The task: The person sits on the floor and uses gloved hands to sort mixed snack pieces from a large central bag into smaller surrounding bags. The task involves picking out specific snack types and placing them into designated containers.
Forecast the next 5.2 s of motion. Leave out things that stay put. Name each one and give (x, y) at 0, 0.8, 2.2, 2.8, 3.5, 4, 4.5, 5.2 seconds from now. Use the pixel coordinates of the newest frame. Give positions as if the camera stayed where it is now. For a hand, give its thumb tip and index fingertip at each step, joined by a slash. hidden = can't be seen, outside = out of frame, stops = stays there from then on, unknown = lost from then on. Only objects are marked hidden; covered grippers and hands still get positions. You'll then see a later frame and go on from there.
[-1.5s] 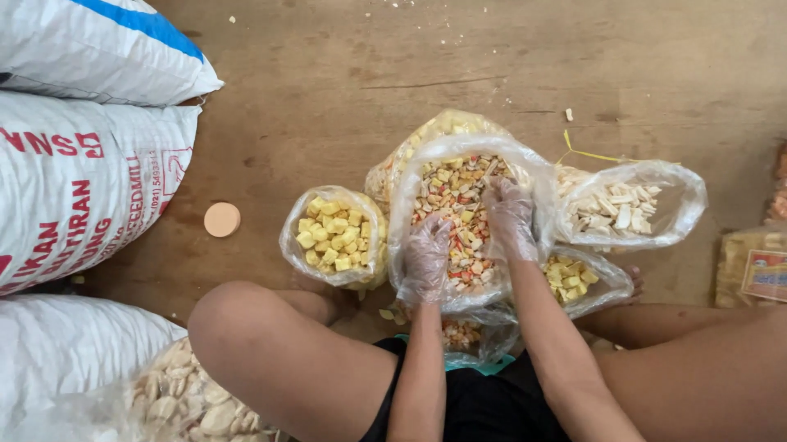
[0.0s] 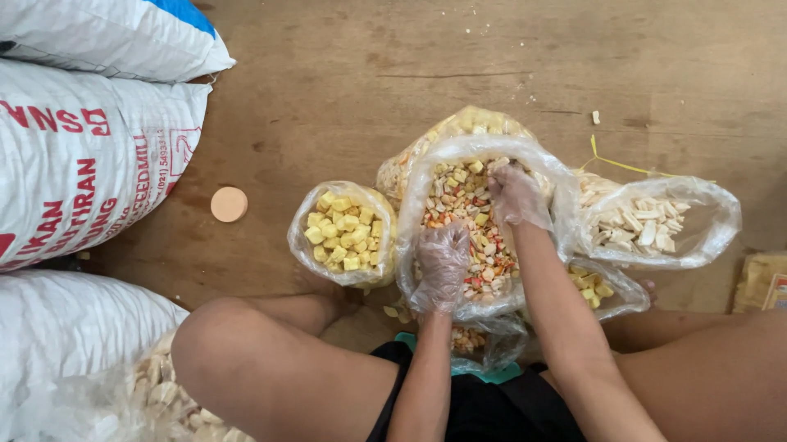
handful of white snack pieces: hidden (461, 205) (483, 239) (485, 232) (494, 236) (486, 236) (481, 230) (502, 242)
left hand: (469, 231)/(450, 229) (469, 211)/(465, 212) (488, 231)/(481, 215) (486, 226)/(474, 211) (496, 232)/(485, 213) (495, 234)/(490, 216) (482, 225)/(476, 215) (506, 235)/(513, 232)
right hand: (494, 168)/(501, 172) (489, 178)/(494, 178) (531, 263)/(519, 249) (608, 224)/(617, 210) (478, 255)/(483, 220) (554, 242)/(569, 212) (519, 232)/(529, 207) (495, 249)/(488, 238)

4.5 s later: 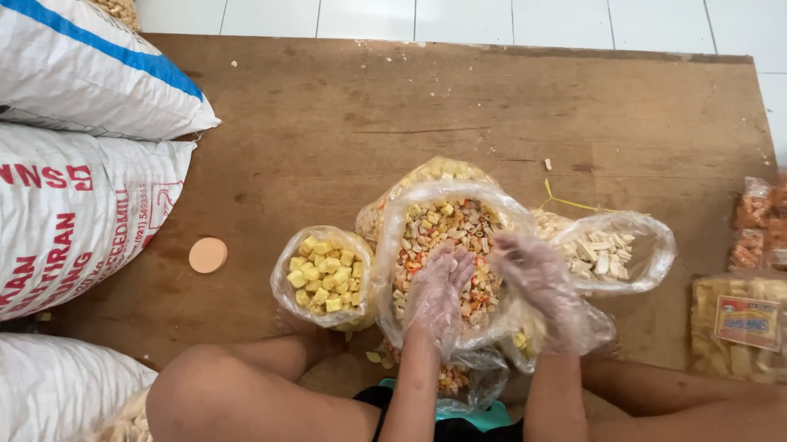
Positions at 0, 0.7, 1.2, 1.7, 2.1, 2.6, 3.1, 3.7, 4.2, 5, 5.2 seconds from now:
handful of white snack pieces: (453, 265) (472, 276) (446, 262) (456, 265) (460, 262) (475, 270) (535, 248) (591, 257) hidden hidden hidden
left hand: (453, 261)/(447, 252) (474, 267)/(480, 264) (439, 256)/(446, 244) (450, 257)/(461, 253) (463, 261)/(465, 254) (480, 285)/(480, 263) (481, 277)/(475, 256) (471, 272)/(465, 257) (470, 270)/(463, 257) (467, 268)/(471, 257) (463, 268)/(465, 257)
right hand: (486, 264)/(493, 242) (467, 283)/(460, 273) (573, 248)/(568, 246) (577, 258)/(585, 255) (481, 279)/(483, 264) (467, 281)/(469, 278) (518, 261)/(521, 261) (578, 257)/(572, 269) (588, 255)/(583, 256) (596, 258)/(603, 246) (603, 255)/(612, 243)

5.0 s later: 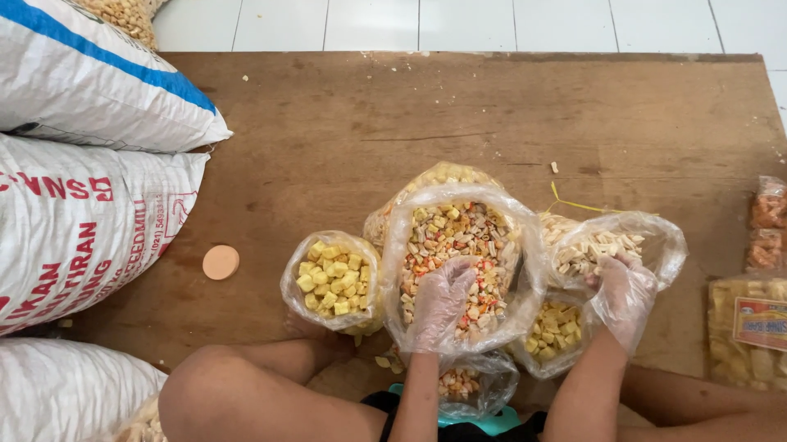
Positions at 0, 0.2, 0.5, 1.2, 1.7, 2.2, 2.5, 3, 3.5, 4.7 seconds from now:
left hand: (472, 271)/(476, 260) (469, 272)/(471, 260) (431, 264)/(417, 271) (468, 303)/(436, 268) (470, 301)/(437, 263) (465, 302)/(437, 266) (440, 297)/(432, 258) (452, 307)/(447, 300) (450, 279)/(448, 284) (457, 292)/(450, 281)
right hand: (604, 260)/(610, 248) (610, 257)/(619, 245) (619, 256)/(633, 234) (453, 221)/(466, 213) (425, 203)/(441, 211) (437, 220)/(443, 234) (450, 267)/(446, 270) (463, 307)/(449, 294) (451, 308)/(450, 290) (557, 318)/(559, 308)

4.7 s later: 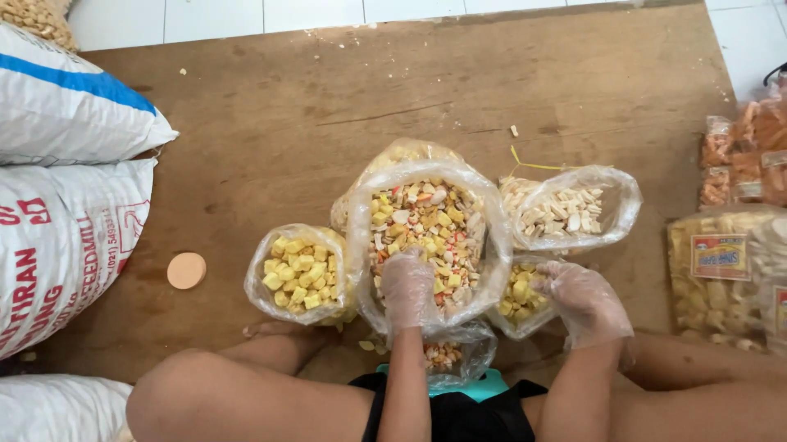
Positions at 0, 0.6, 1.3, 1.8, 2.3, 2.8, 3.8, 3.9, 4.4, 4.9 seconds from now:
left hand: (432, 266)/(424, 257) (457, 251)/(450, 246) (428, 268)/(420, 258) (421, 265)/(426, 262) (428, 267)/(433, 267) (419, 255)/(424, 264) (435, 315)/(432, 317) (434, 302)/(429, 304) (424, 256)/(428, 260) (446, 259)/(438, 244)
right hand: (528, 280)/(531, 269) (476, 285)/(470, 254) (540, 261)/(548, 246) (455, 246)/(459, 237) (458, 245)/(457, 243) (538, 263)/(534, 256) (436, 244)/(426, 234) (425, 226)/(419, 219) (433, 227)/(423, 213) (428, 274)/(435, 253)

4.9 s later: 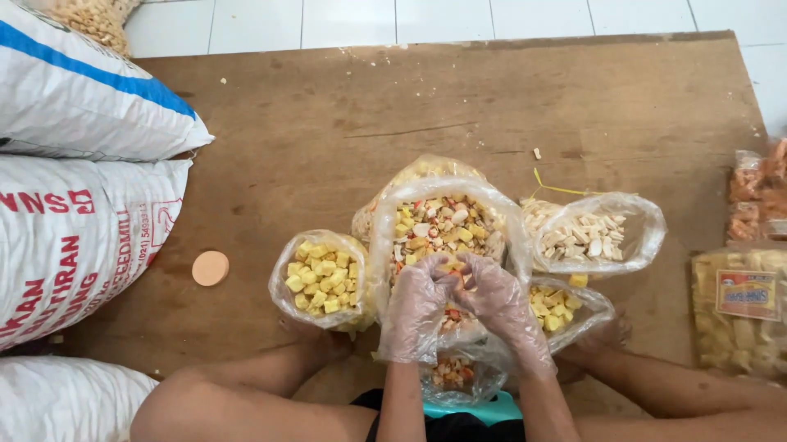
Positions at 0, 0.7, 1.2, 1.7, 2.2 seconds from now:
left hand: (462, 275)/(455, 260) (448, 294)/(448, 292) (441, 304)/(445, 291) (459, 277)/(454, 262) (441, 262)/(440, 249)
right hand: (442, 290)/(450, 270) (438, 316)/(443, 312) (446, 337)/(449, 332) (466, 357)/(455, 355) (459, 290)/(449, 290)

